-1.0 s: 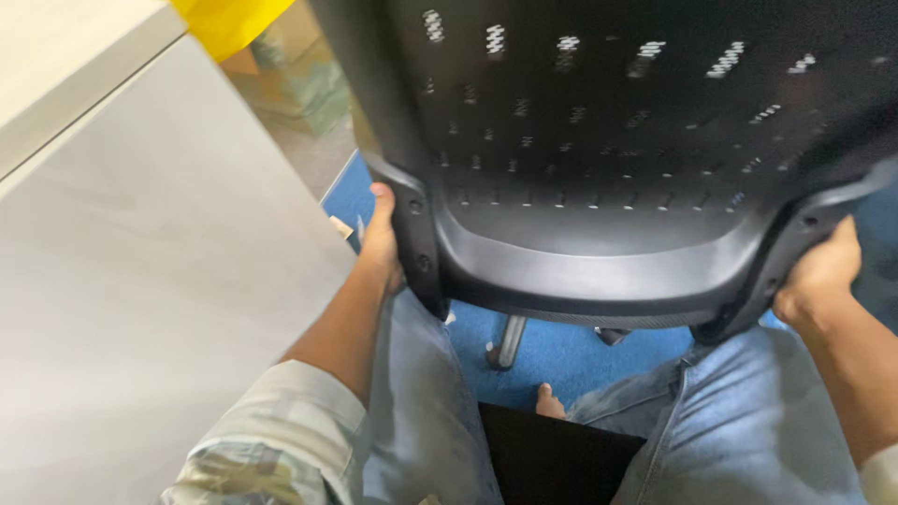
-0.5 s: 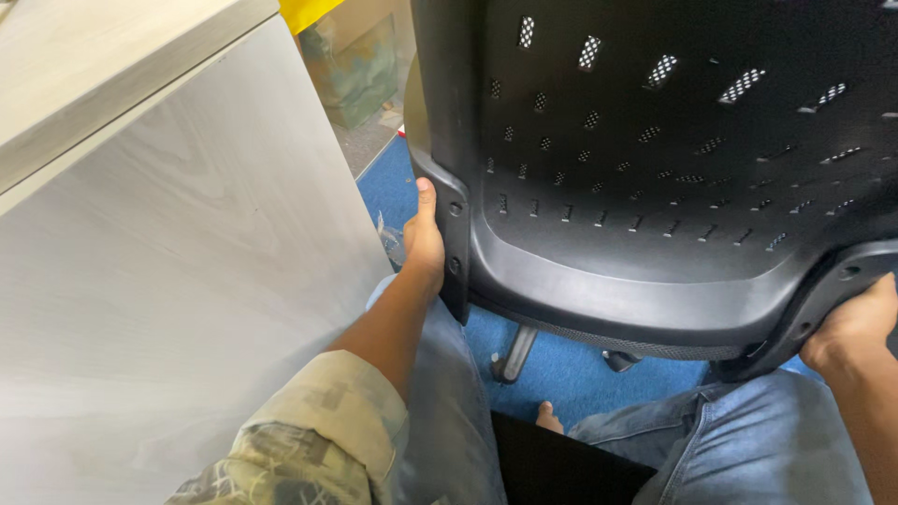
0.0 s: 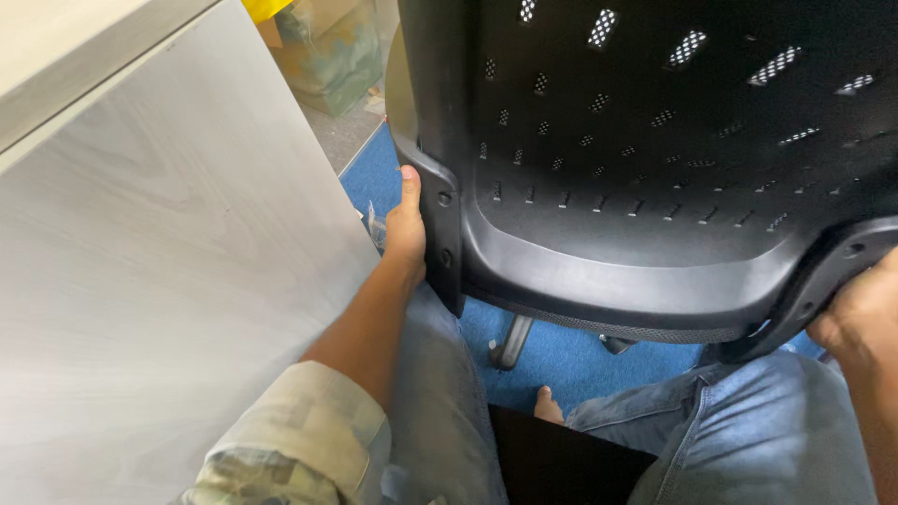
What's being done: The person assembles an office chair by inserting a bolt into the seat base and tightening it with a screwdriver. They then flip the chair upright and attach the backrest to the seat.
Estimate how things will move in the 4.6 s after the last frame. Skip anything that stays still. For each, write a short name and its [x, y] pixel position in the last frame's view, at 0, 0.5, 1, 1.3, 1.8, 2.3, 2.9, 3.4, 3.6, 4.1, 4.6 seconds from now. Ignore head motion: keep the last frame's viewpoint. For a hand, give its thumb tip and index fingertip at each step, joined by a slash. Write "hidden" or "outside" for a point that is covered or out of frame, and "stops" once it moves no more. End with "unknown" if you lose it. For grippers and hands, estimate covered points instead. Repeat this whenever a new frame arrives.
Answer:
black office chair with perforated backrest: [631, 175] [631, 168] [615, 175] [602, 169] [622, 149] [653, 127] [674, 119] [676, 106] [683, 104] [686, 108] [684, 115]
left hand: [406, 170]/[436, 193] [395, 164]/[422, 198] [379, 165]/[413, 184] [397, 182]/[426, 202] [418, 110]/[429, 148] [416, 64]/[468, 99] [394, 96]/[446, 129] [405, 118]/[445, 139] [402, 122]/[444, 141] [401, 121]/[445, 134] [392, 123]/[437, 143]
right hand: [885, 219]/[808, 205] outside/[799, 199] outside/[818, 196] [890, 208]/[819, 209] outside/[846, 172] outside/[892, 169] outside outside/[897, 160] outside outside/[890, 181] outside/[889, 206]

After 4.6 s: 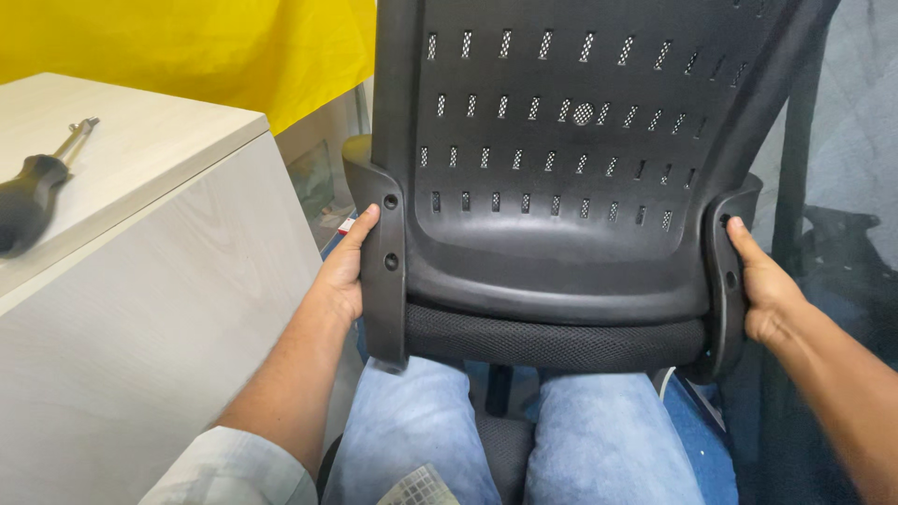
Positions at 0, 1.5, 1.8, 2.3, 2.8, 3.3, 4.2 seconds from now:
black office chair with perforated backrest: [557, 196] [518, 200] [523, 200] [523, 185] [523, 189] [517, 189] [525, 194]
left hand: [374, 209]/[404, 223] [351, 247]/[370, 246] [354, 245]/[375, 245] [361, 235]/[378, 241] [362, 237]/[375, 240] [360, 239]/[369, 234] [367, 240]/[385, 244]
right hand: [733, 219]/[695, 247] [657, 242]/[690, 259] [573, 241]/[578, 234] [400, 321]/[392, 261] [387, 317]/[385, 253] [387, 333]/[385, 256] [473, 322]/[485, 265]

